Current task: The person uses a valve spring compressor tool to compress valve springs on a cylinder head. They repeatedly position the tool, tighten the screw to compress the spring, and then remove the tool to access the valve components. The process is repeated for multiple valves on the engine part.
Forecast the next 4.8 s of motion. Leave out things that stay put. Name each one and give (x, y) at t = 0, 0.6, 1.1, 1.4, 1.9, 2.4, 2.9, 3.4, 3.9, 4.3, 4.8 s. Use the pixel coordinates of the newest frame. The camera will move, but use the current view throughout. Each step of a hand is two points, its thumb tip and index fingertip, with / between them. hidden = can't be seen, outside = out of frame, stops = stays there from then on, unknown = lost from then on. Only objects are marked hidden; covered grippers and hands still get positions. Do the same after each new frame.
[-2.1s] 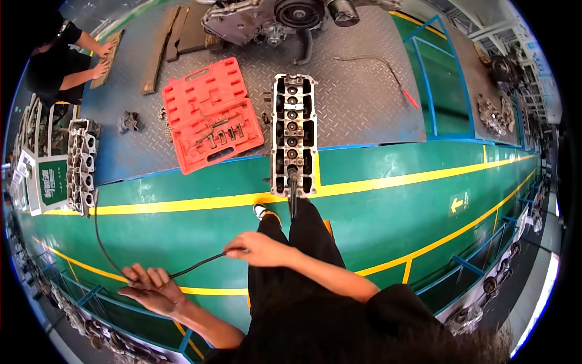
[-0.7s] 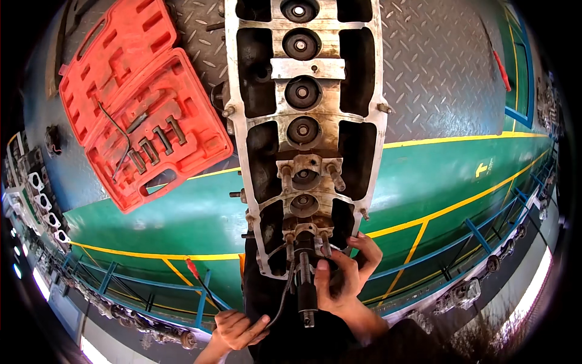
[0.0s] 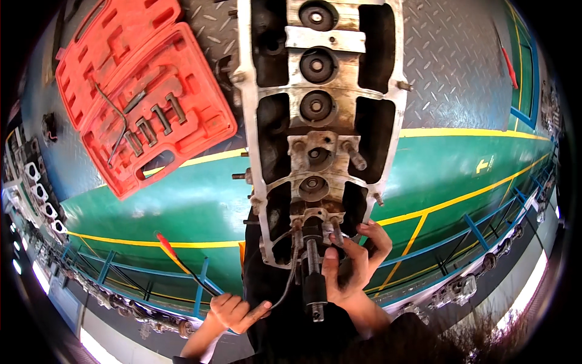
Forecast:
flexible magnetic pickup tool with red handle: (238, 314) (233, 296) (239, 307) (234, 301) (226, 304) (208, 348) outside (147, 287) (112, 130) (108, 125) (115, 109)
left hand: (265, 307)/(270, 301) (264, 291)/(274, 284) (269, 303)/(278, 294) (261, 298)/(268, 292) (254, 302)/(259, 298) (239, 337)/(236, 345) outside (153, 262)/(133, 257) (120, 103)/(107, 79) (124, 126)/(110, 104) (258, 270)/(263, 253)
right hand: (326, 255)/(337, 238) (337, 247)/(349, 232) (338, 247)/(346, 231) (336, 252)/(347, 236) (395, 269)/(409, 249) outside/(361, 347) outside (422, 86)/(421, 83) (419, 63)/(417, 56) (406, 61)/(403, 54) (443, 76)/(441, 66)

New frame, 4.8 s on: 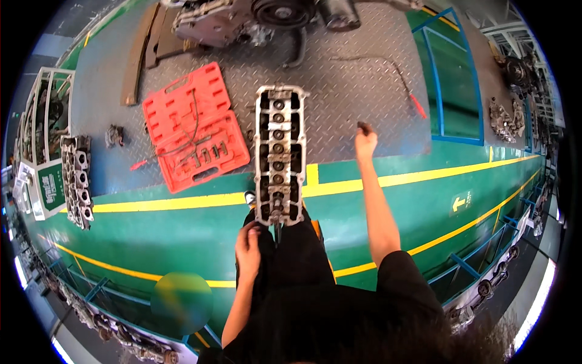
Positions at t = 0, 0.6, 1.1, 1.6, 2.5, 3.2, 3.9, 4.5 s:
black C-clamp valve spring compressor: (277, 231) (279, 229) (278, 222) (279, 222) (279, 220) (280, 217) (275, 216) (269, 220)
left hand: (252, 230)/(255, 223) (297, 266)/(271, 247) (297, 258)/(272, 235) (297, 255)/(271, 236) (293, 252)/(267, 235) (290, 248)/(268, 233) (284, 243)/(271, 226) (290, 243)/(279, 226)
right hand: (359, 129)/(359, 123) (288, 225)/(292, 199) (273, 211)/(285, 185) (279, 208)/(286, 188) (278, 206)/(285, 188) (280, 205)/(285, 190) (276, 208)/(285, 190) (281, 201)/(284, 185)

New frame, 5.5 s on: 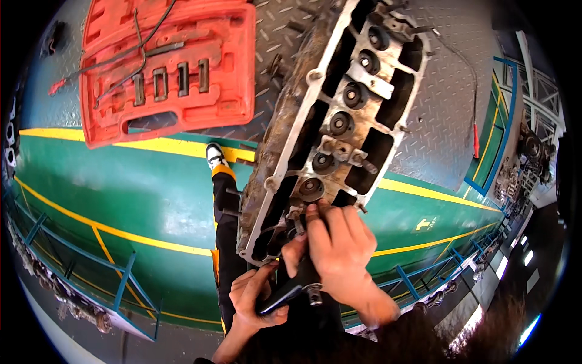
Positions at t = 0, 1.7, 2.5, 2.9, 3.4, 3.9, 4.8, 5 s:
black C-clamp valve spring compressor: (291, 288) (279, 209) (273, 211) (278, 214) (263, 232) (234, 253) (221, 272) (224, 277)
left hand: (291, 300)/(269, 261) (286, 247)/(269, 223) (283, 247)/(265, 221) (284, 250)/(267, 224) (273, 260)/(262, 237) (254, 283)/(235, 250) (256, 299)/(232, 261) (262, 302)/(238, 266)
right hand: (303, 237)/(315, 212) (288, 195)/(310, 184) (289, 199)/(307, 186) (291, 201)/(308, 187) (378, 211)/(392, 181) (411, 129)/(420, 118) (367, 204)/(361, 197) (354, 236)/(345, 226)

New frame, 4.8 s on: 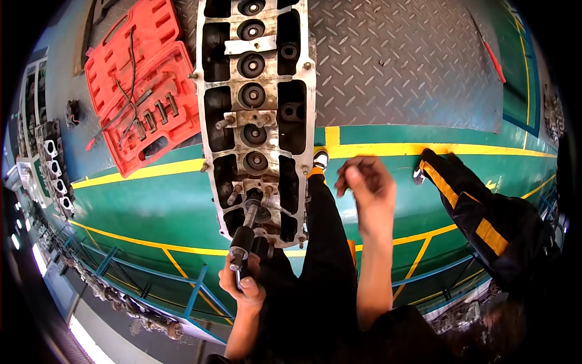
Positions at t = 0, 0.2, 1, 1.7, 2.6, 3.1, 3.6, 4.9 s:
black C-clamp valve spring compressor: (239, 259) (240, 263) (254, 259) (272, 261) (260, 261) (252, 256) (240, 274) (240, 274)
small metal valve keeper: hidden hidden (290, 213) hidden hidden hidden (328, 271) hidden
left hand: (249, 278)/(237, 245) (248, 280)/(242, 250) (247, 274)/(245, 256) (270, 279)/(257, 242) (279, 276)/(269, 245) (258, 293)/(234, 267) (327, 270)/(312, 267) (329, 261)/(310, 249)
right hand: (353, 168)/(350, 163) (333, 207)/(329, 198) (299, 230)/(299, 219) (286, 229)/(302, 189) (291, 203)/(295, 193) (324, 247)/(316, 211) (365, 282)/(316, 245) (328, 248)/(330, 235)

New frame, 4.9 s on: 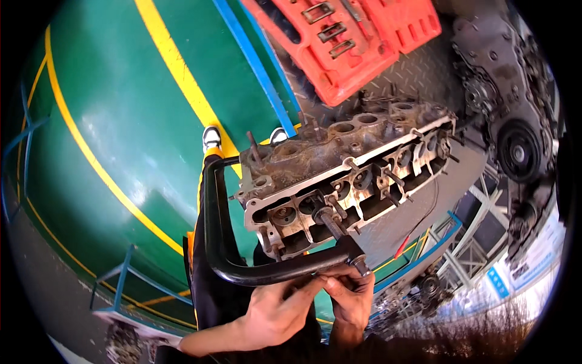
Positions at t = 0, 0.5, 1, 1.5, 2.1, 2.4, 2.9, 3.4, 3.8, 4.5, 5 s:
black C-clamp valve spring compressor: (264, 275) (264, 275) (264, 275) (264, 275) (264, 275) (264, 275) (268, 270) (267, 263) (260, 266) (258, 254) (255, 260)
left hand: (309, 289)/(320, 277) (322, 281)/(315, 273) (328, 278)/(322, 271) (313, 254)/(303, 249) (329, 254)/(312, 250) (309, 302)/(319, 298) (253, 298)/(215, 245) (266, 279)/(243, 248) (264, 279)/(227, 257) (261, 273)/(227, 252) (254, 278)/(221, 254)
right hand: (326, 282)/(322, 272) (334, 284)/(329, 269) (343, 285)/(335, 271) (354, 253)/(344, 212) (343, 247)/(341, 210) (360, 236)/(354, 215) (351, 241)/(348, 223) (293, 221)/(298, 206) (302, 225)/(307, 213) (317, 227)/(323, 217) (316, 225)/(324, 215)

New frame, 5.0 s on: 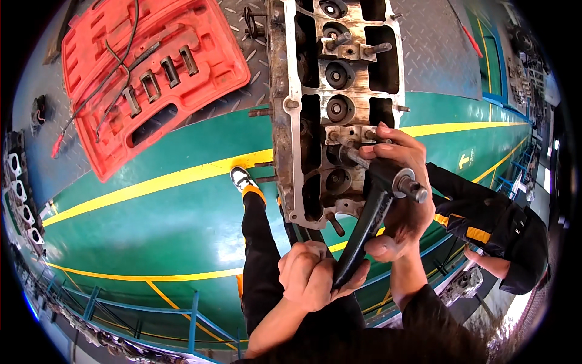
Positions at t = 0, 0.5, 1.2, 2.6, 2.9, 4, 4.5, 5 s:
black C-clamp valve spring compressor: (362, 235) (354, 245) (331, 247) (318, 254) (316, 255) (292, 201) (291, 178) (289, 170)
left hand: (364, 258)/(328, 262) (356, 261)/(325, 264) (332, 258)/(288, 263) (318, 259)/(257, 258) (321, 257)/(256, 253) (308, 231)/(234, 191) (316, 206)/(230, 155) (318, 208)/(222, 174)
right hand: (373, 153)/(372, 133) (375, 156)/(375, 134) (369, 156)/(372, 130) (390, 104)/(390, 73) (380, 110)/(383, 79) (376, 113)/(382, 79) (378, 117)/(384, 80) (372, 130)/(380, 89)

